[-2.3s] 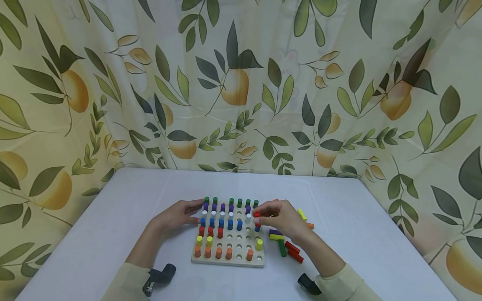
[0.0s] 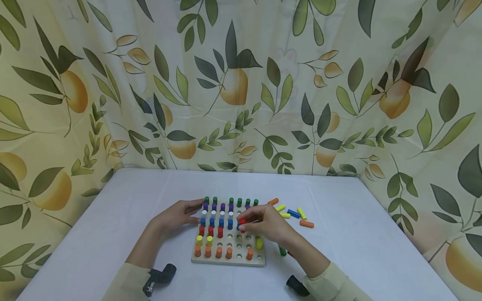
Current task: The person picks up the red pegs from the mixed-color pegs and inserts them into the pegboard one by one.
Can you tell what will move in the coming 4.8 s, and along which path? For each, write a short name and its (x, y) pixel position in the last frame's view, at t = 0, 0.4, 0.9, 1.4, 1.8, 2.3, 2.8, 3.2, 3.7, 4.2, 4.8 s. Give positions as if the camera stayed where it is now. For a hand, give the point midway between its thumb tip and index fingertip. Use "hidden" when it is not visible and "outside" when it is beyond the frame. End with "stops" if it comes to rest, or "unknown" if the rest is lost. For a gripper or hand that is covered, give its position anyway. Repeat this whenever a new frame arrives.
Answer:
red peg: (242, 224) (240, 224) (236, 227) (232, 229) (231, 229) stops
right hand: (248, 222) (245, 224) (241, 228) (238, 229) (237, 231) (236, 230) (236, 232) (236, 231) (236, 233) (239, 230) (246, 222)

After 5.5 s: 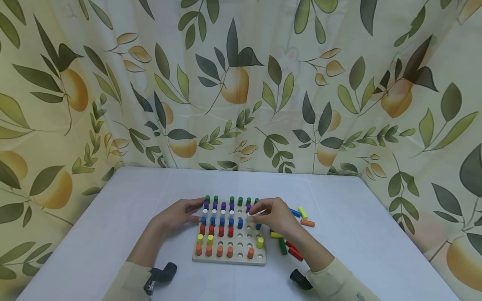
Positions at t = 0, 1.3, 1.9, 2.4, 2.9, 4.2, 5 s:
right hand: (259, 216) (289, 220) (294, 225) (296, 234) (296, 233) (298, 234) (300, 238)

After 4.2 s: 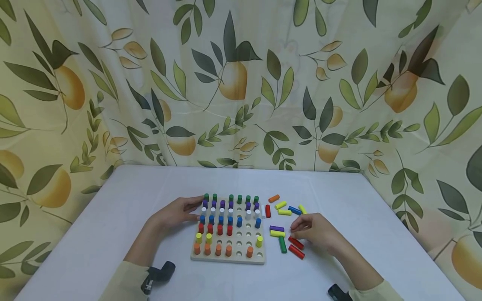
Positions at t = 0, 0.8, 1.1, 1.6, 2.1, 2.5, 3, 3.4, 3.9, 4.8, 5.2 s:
red peg: (296, 242) (298, 241) (297, 241) (298, 232) (297, 227) (296, 225) (294, 224) (292, 223) (286, 224) (275, 219) (267, 219)
right hand: (298, 233) (300, 237) (301, 238) (300, 230) (300, 223) (301, 222) (299, 221) (297, 221) (290, 223) (279, 218) (272, 217)

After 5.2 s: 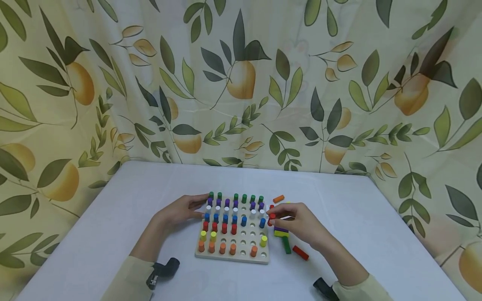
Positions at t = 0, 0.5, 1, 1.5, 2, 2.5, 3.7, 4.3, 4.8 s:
red peg: (272, 219) (264, 220) (259, 219) (252, 222) (246, 224) (245, 227) stops
right hand: (277, 217) (270, 218) (265, 218) (258, 220) (252, 224) stops

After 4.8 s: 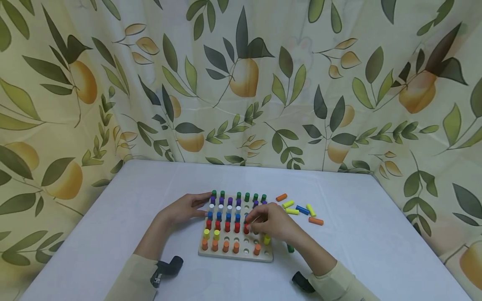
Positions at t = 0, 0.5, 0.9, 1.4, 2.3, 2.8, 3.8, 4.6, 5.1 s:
red peg: (304, 252) (304, 252) (304, 252) (304, 252) (304, 252) (304, 252) (305, 252) (304, 244) (304, 239)
right hand: (256, 224) (261, 220) (268, 220) (281, 227) (301, 239) (306, 243) (307, 246) (305, 244) (306, 238)

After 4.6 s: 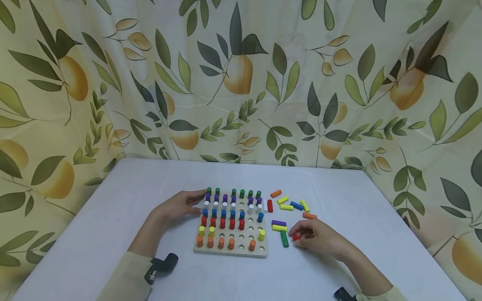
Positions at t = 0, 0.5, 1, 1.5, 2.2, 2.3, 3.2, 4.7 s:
red peg: (298, 239) (298, 234) (298, 231) (294, 223) (288, 219) (287, 219) (275, 218) (261, 222)
right hand: (300, 239) (301, 233) (302, 230) (298, 222) (293, 218) (291, 218) (279, 216) (265, 221)

